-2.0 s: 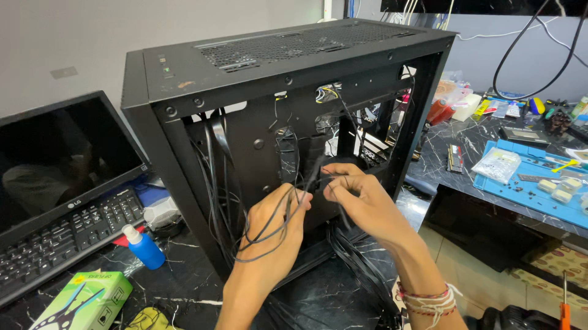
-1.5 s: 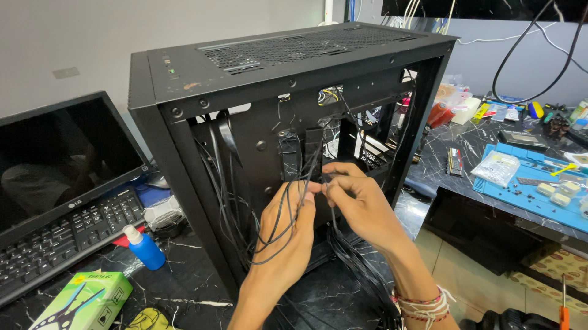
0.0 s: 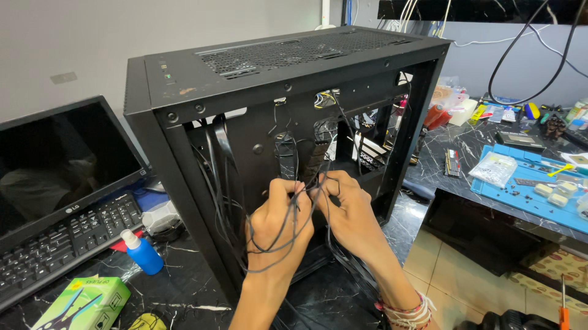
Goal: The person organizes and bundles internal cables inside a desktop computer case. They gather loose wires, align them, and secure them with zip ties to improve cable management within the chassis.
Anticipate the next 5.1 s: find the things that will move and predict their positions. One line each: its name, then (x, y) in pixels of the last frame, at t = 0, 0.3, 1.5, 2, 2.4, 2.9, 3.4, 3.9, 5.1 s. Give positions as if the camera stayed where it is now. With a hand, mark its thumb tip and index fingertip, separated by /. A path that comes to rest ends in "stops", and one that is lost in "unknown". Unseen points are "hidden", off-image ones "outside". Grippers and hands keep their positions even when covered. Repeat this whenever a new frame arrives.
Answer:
bundle of black cables with connectors: (310, 192) (310, 191) (309, 190) (310, 187) (309, 188) (308, 190) (311, 187) (312, 191) (322, 201)
left hand: (300, 193)/(296, 194) (303, 190)/(301, 196) (302, 192)/(309, 193) (303, 187)/(302, 190) (305, 188)/(302, 194) (303, 191)/(299, 191) (306, 190)/(309, 199) (297, 177)/(291, 187) (293, 181)/(307, 179)
right hand: (316, 193)/(323, 212) (316, 191)/(323, 210) (316, 191)/(322, 212) (316, 189)/(324, 212) (319, 197)/(320, 207) (317, 195)/(319, 202) (320, 188)/(319, 200) (323, 186)/(325, 199) (326, 198)/(329, 205)

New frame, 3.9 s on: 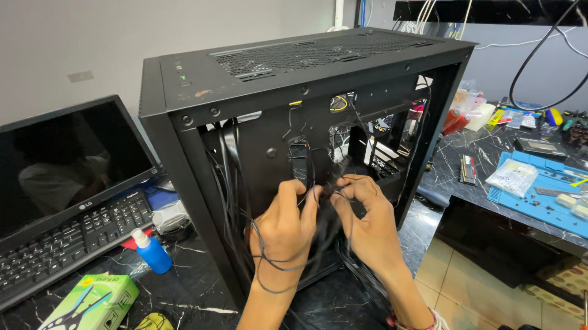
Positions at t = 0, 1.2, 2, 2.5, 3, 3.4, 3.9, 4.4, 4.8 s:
bundle of black cables with connectors: (323, 197) (334, 208) (339, 209) (336, 207) (332, 210) (333, 209) (323, 202) (330, 204) (339, 205)
left hand: (309, 183)/(303, 193) (304, 186)/(319, 185) (314, 188)/(317, 185) (302, 193)/(314, 181) (314, 208)/(307, 231) (326, 221)/(308, 206) (314, 203)/(310, 205) (323, 199)/(296, 185) (324, 191)/(313, 168)
right hand: (335, 192)/(336, 206) (337, 204)/(341, 212) (340, 211)/(341, 210) (341, 209)/(343, 212) (337, 206)/(340, 210) (335, 210)/(337, 217) (339, 210)/(336, 218) (355, 205)/(356, 210) (361, 192)/(374, 184)

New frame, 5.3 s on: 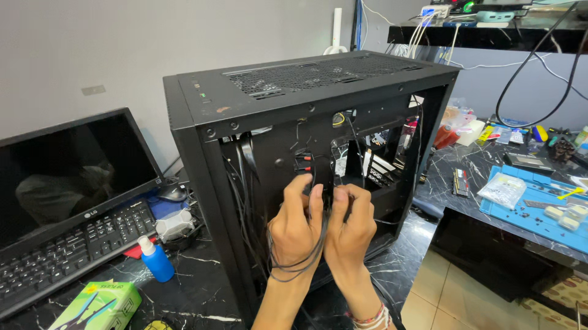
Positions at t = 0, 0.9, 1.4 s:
left hand: (318, 187)/(314, 178) (310, 180)/(306, 178) (319, 173)/(319, 176)
right hand: (342, 191)/(342, 190) (341, 193)/(337, 190) (335, 178)/(329, 181)

